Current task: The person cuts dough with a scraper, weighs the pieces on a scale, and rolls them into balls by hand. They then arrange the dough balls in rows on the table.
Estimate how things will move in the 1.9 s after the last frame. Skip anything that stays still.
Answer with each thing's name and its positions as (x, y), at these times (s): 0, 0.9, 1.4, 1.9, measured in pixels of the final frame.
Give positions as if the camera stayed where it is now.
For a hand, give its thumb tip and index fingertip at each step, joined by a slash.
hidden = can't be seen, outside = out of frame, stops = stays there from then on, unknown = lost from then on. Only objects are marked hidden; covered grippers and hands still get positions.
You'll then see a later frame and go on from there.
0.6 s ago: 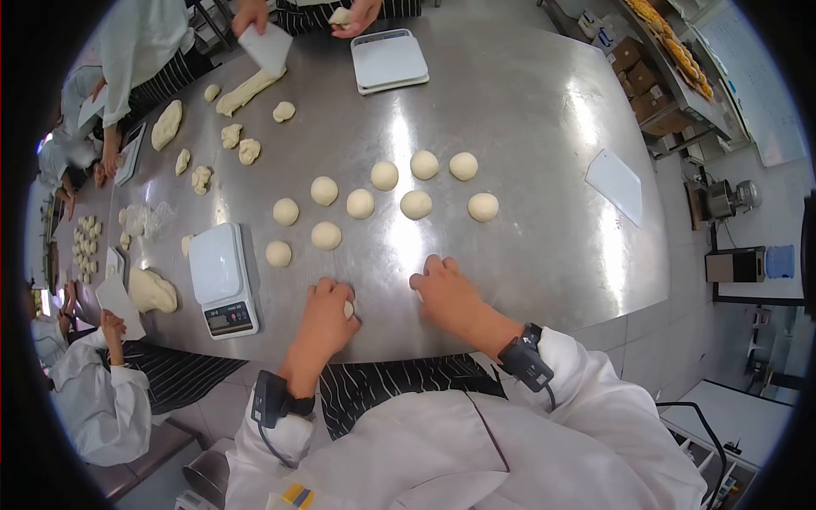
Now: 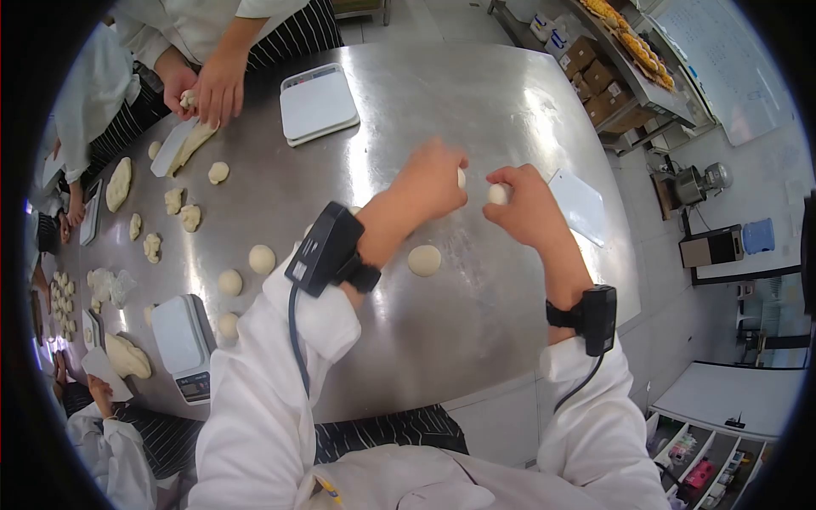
rough dough piece: (190, 218) (179, 211) (201, 339) (265, 398)
small rough dough lump: (218, 172) (218, 176) (279, 190) (320, 172)
left hand: (455, 193)/(460, 169) (198, 221)/(189, 204) (196, 315)/(205, 323) (277, 391)/(270, 389)
right hand: (493, 209)/(495, 182) (220, 190)/(206, 175) (237, 173)/(238, 185) (387, 247)/(386, 224)

